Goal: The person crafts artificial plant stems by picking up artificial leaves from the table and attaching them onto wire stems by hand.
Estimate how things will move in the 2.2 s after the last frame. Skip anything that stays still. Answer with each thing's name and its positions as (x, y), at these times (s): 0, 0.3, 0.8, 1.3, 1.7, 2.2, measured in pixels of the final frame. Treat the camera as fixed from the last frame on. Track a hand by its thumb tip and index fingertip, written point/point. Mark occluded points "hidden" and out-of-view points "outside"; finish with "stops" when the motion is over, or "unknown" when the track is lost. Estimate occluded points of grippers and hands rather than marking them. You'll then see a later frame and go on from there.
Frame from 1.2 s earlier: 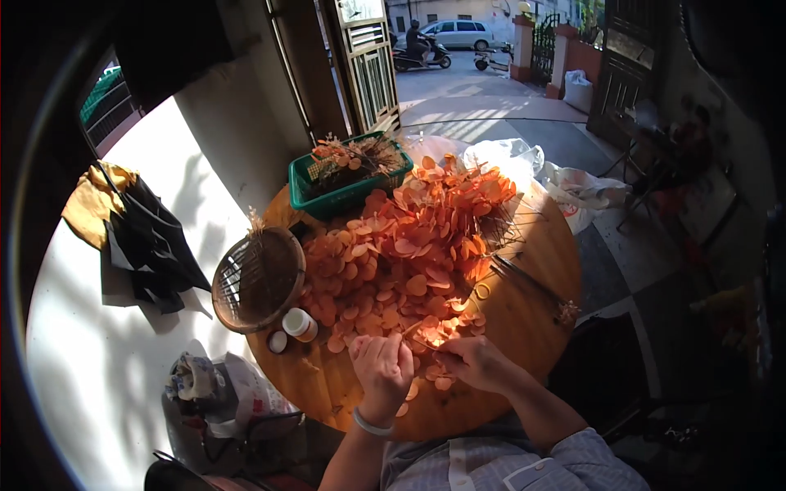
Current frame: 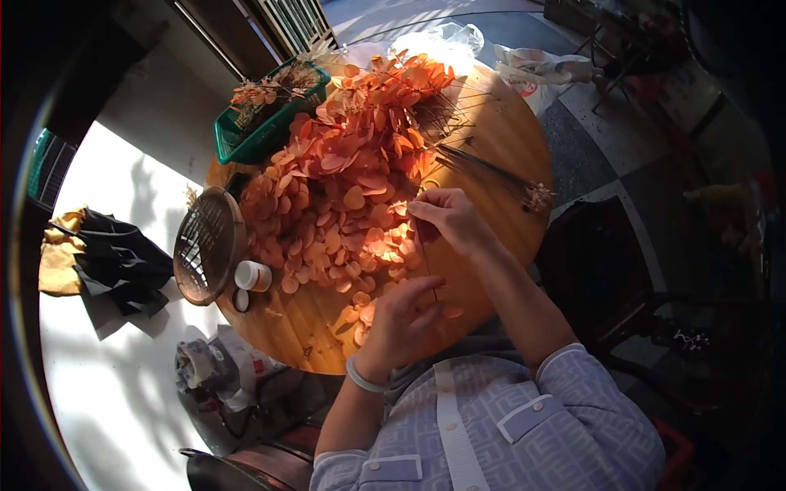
thin wire stem: (425, 255) (439, 224) (439, 190) (428, 215) (439, 229) (415, 260)
orange leaf sprig: (450, 312) (445, 284) (511, 268) stops
orange leaf sprig: hidden hidden hidden (363, 202) (423, 243) (398, 261)
left hand: (436, 305)/(438, 284) (426, 303)/(425, 286) (376, 223)/(373, 200) (357, 233)/(361, 225) (407, 269)/(396, 249) (388, 254)/(395, 253)
right hand: (411, 201)/(410, 215) (438, 182)/(434, 194) (444, 199)/(436, 204) (436, 223)/(424, 221) (429, 233)/(412, 225) (437, 264)/(425, 255)

